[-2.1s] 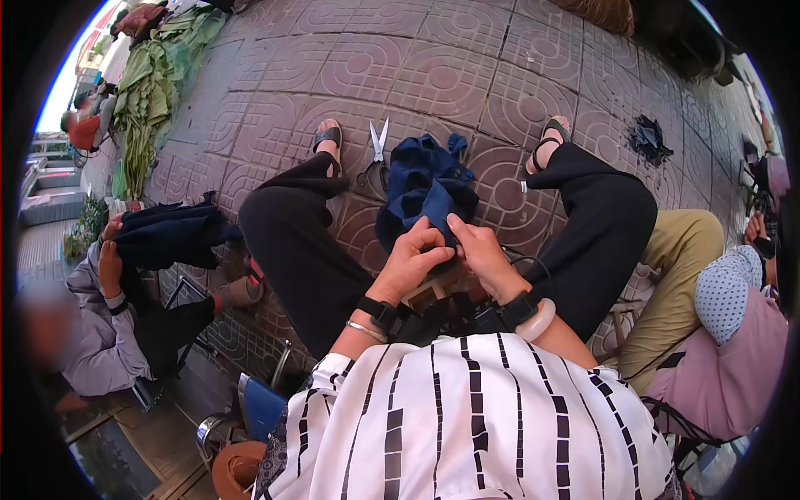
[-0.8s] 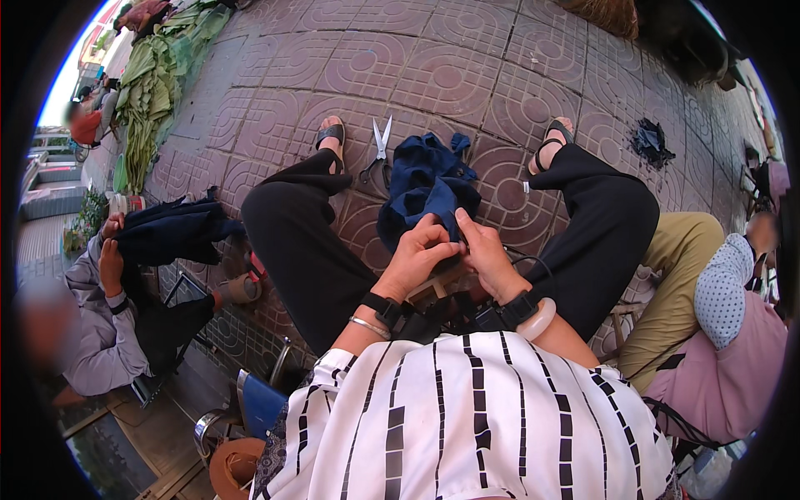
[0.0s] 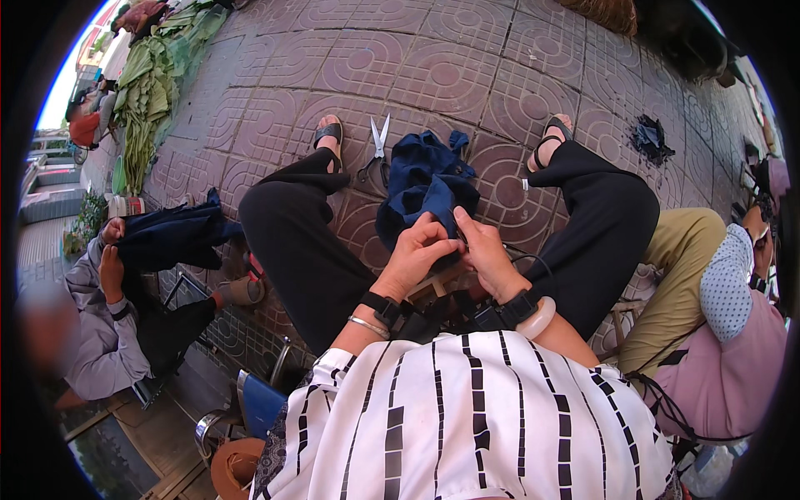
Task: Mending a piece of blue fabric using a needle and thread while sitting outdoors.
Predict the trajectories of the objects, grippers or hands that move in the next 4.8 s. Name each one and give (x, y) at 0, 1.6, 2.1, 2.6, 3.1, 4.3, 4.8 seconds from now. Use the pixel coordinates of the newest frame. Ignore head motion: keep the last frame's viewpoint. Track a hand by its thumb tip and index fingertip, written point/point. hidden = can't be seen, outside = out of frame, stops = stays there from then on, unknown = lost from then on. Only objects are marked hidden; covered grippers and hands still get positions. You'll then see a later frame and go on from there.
left hand: (455, 245)/(442, 250) (440, 225)/(434, 231) (440, 225)/(434, 231) (441, 227)/(433, 232) (447, 232)/(440, 236) stops

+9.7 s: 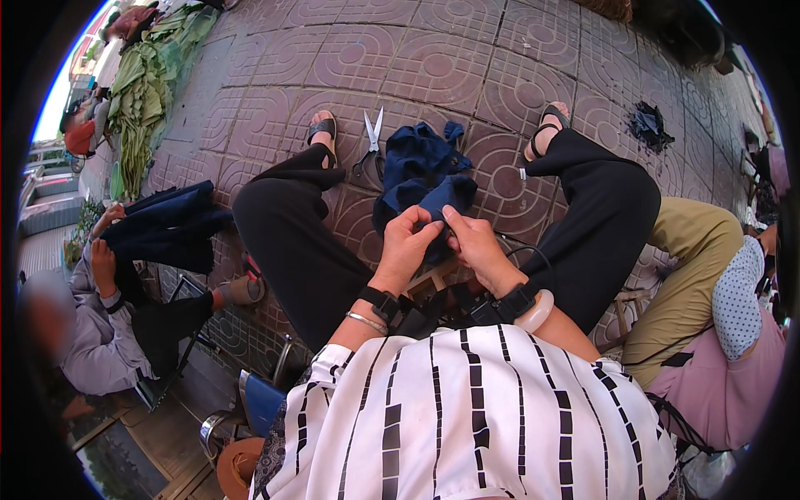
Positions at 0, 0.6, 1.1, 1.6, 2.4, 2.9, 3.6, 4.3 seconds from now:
left hand: (439, 224)/(433, 227) (438, 226)/(431, 228) (435, 228)/(429, 227) (435, 226)/(430, 227) (435, 226)/(431, 225) (430, 228)/(425, 228) (420, 209)/(416, 213) (422, 216)/(416, 213)

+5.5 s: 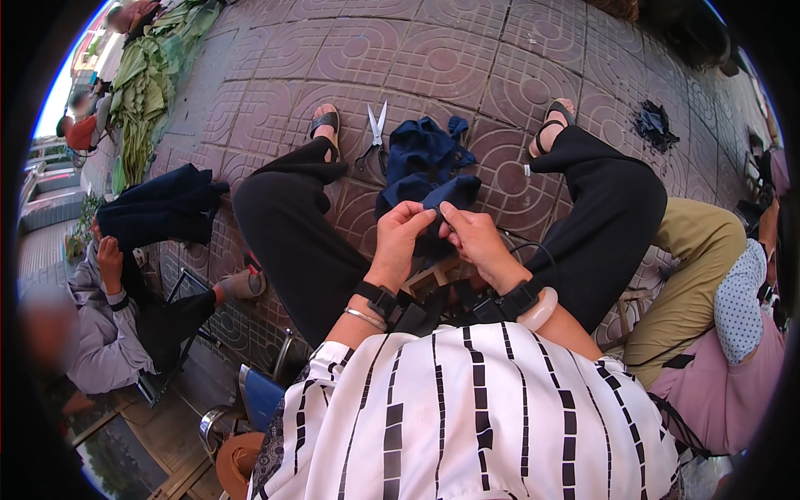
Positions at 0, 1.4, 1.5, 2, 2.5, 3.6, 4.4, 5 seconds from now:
small black thread snips: (449, 225) (443, 226) (442, 226) (437, 222) (444, 224) (445, 223) (444, 221) (442, 204)
left hand: (430, 212)/(426, 211) (425, 215)/(423, 212) (425, 215)/(423, 210) (416, 220)/(420, 211) (418, 220)/(424, 210) (420, 222)/(428, 208) (420, 223)/(431, 207) (433, 217)/(436, 210)
right hand: (448, 203)/(444, 235) (442, 206)/(441, 238) (440, 207)/(439, 237) (438, 205)/(436, 238) (442, 203)/(439, 232) (444, 203)/(442, 231) (442, 202)/(442, 230) (431, 208)/(431, 216)

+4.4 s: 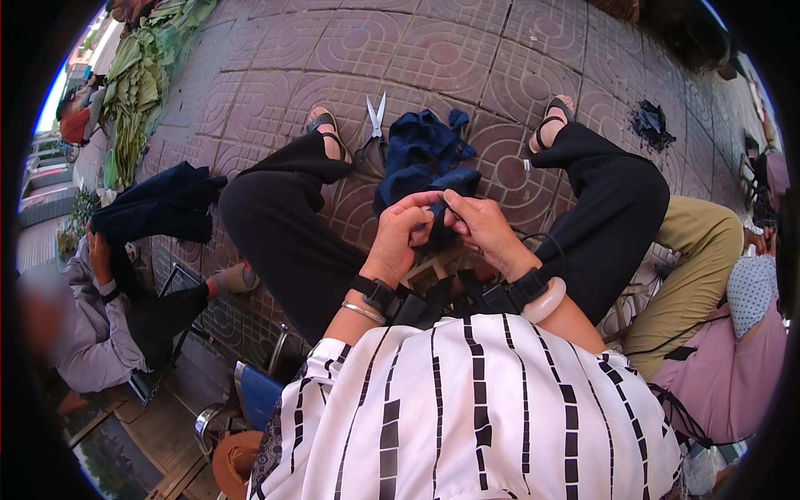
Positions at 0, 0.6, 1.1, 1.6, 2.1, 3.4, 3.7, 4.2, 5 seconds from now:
dark blue fabric garment: (426, 165) (450, 160) (471, 160) (469, 172) (452, 171) (464, 170) (460, 169) (458, 171) (451, 168)
small black thread snips: (452, 211) (448, 195) (500, 204) (593, 227) (734, 279) hidden hidden hidden hidden
left hand: (428, 213)/(439, 197) (440, 207)/(443, 201) (466, 202)/(470, 206) (442, 187)/(448, 199) (429, 170)/(441, 192) (431, 184)/(448, 202) (432, 173)/(452, 192) (430, 173)/(447, 191) (442, 183)/(457, 200)
right hand: (451, 192)/(450, 221) (438, 198)/(436, 207) (458, 184)/(463, 187) (455, 197)/(460, 203) (729, 300)/(689, 296) unknown

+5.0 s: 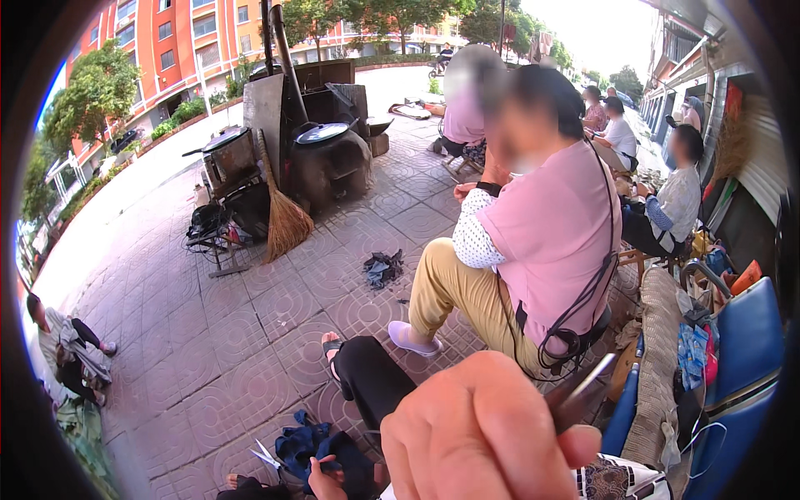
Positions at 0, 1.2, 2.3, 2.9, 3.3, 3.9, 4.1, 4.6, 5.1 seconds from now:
dark blue fabric garment: (310, 447) (300, 448) (302, 452) stops
small black thread snips: (578, 395) (322, 454) (334, 453) (336, 451) (338, 450) (335, 449) (338, 450) (324, 447) (330, 442)
right hand: (570, 397)/(519, 497) (320, 460)/(331, 469) (334, 467)/(340, 466) (336, 464)/(342, 464) (339, 463)/(343, 462) (336, 462)/(341, 460) (339, 463)/(344, 461) (325, 460)/(333, 458) (329, 456)/(336, 454)

